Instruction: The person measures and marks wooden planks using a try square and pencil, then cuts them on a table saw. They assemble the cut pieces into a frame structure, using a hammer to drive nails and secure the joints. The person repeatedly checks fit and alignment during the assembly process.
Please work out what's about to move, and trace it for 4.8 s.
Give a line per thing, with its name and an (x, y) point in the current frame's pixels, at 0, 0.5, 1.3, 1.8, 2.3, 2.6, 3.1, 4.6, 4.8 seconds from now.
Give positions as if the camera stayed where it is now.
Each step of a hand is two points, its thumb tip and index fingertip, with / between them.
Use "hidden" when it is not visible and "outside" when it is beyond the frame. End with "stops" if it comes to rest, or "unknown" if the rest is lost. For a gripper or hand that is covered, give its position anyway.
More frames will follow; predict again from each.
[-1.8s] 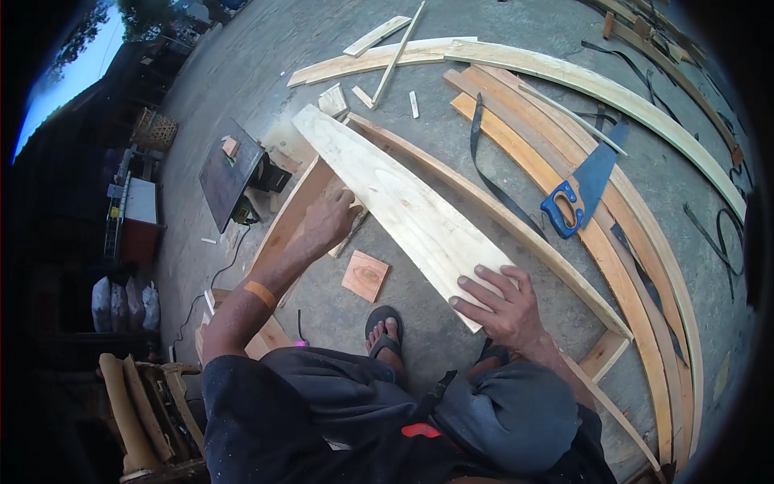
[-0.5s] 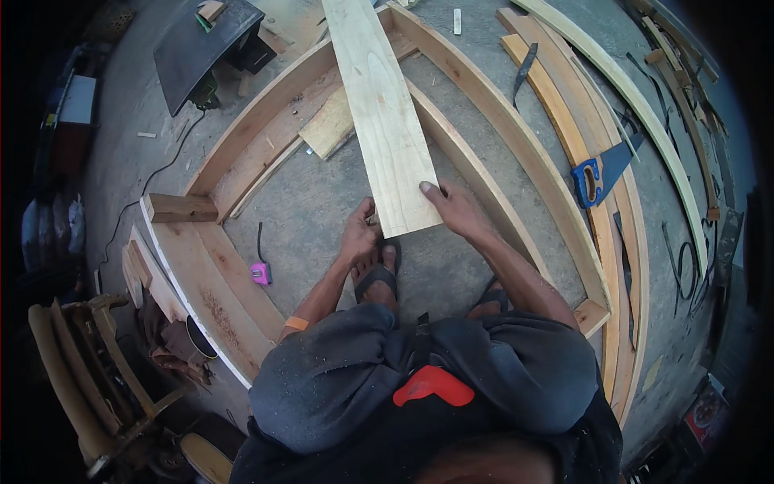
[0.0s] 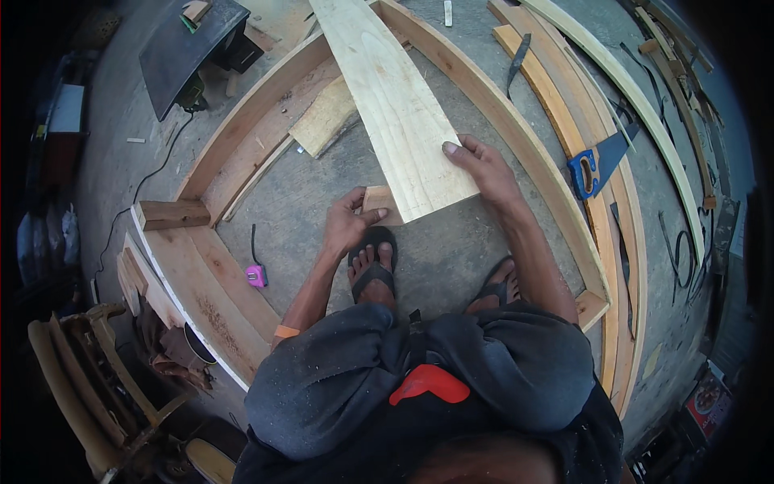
wide pale wooden plank: (393, 103) (394, 100) (398, 96) (380, 108) (378, 107) (384, 103) (388, 98) (393, 87) (396, 86)
small square wood block: (382, 206) (388, 218) (384, 222) (381, 224) hidden hidden hidden hidden hidden
left hand: (382, 209)/(375, 194) (391, 215)/(380, 200) (400, 224)/(394, 205) (388, 234)/(387, 215) (384, 233)/(384, 213) (378, 226)/(376, 214) (377, 226)/(373, 215) (380, 192)/(380, 187) (393, 199)/(393, 197)
right hand: (446, 146)/(440, 149) (445, 153)/(446, 155) (431, 162)/(428, 163) (424, 171)/(422, 176) (415, 174)/(415, 182) (411, 170)/(411, 176) stops

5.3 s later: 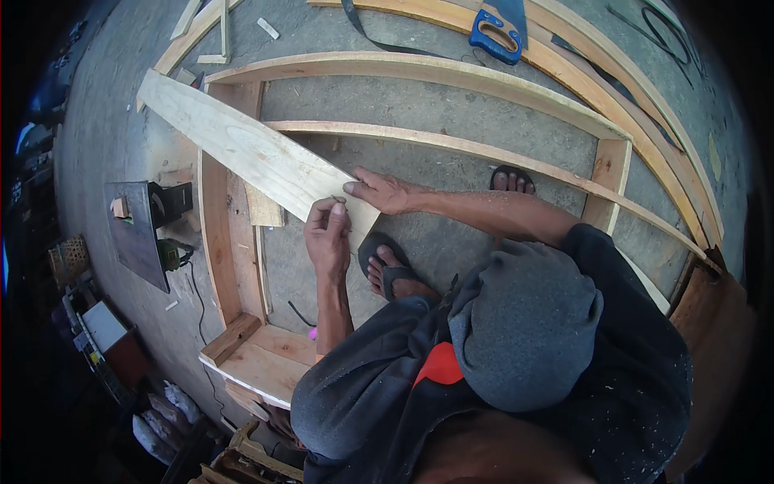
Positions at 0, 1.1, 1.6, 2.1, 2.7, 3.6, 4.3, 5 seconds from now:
orange-handled claw hammer: hidden (590, 299) (618, 287) (429, 198) (444, 185) (407, 206) (408, 201) (390, 174)
left hand: (338, 204)/(338, 201) (354, 193)/(353, 190) (362, 199)/(356, 192) (360, 198)/(355, 194) (361, 200)/(358, 195) (371, 200)/(370, 192) (371, 205)/(370, 196) (326, 200)/(322, 203)
right hand: (344, 185)/(353, 185) (582, 290)/(586, 296) (620, 309)/(620, 287) (440, 201)/(431, 211) (458, 199)/(456, 208) (435, 228)/(428, 198) (431, 223)/(436, 203) (380, 191)/(386, 193)

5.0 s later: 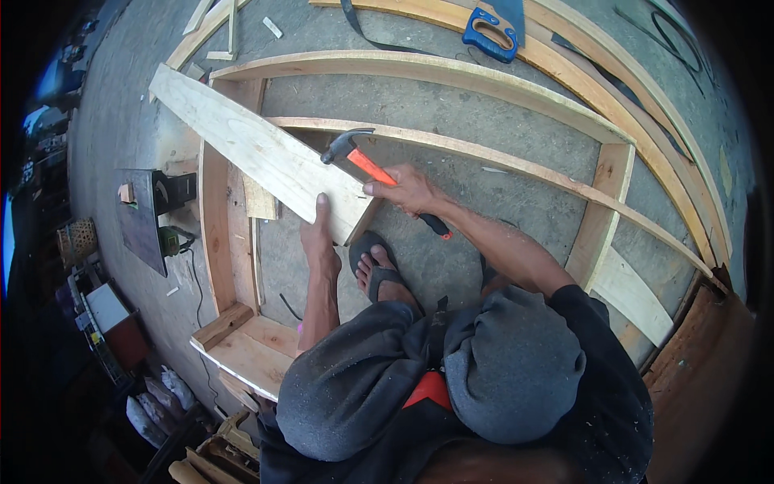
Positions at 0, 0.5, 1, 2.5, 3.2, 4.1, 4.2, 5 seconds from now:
small square wood block: (364, 220) (363, 221) (363, 217) (373, 195) hidden hidden hidden hidden
orange-handled claw hammer: (376, 173) (382, 176) (383, 176) (394, 171) (397, 203) (387, 203) (377, 203) (401, 200)
left hand: (314, 197)/(312, 200) (320, 196)/(321, 190) (319, 196)/(320, 192) (322, 198)/(320, 198) (330, 195)/(326, 197) stops
right hand: (365, 190)/(373, 192) (378, 204)/(375, 190) (372, 206)/(369, 186) (392, 194)/(390, 167) (418, 222)/(421, 206) (410, 224)/(425, 214) stops

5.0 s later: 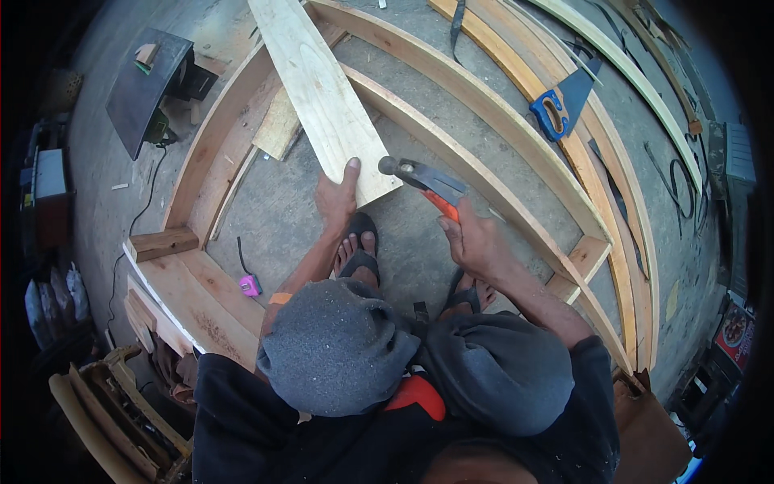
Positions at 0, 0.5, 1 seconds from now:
orange-handled claw hammer: (438, 200) (492, 230) (438, 208)

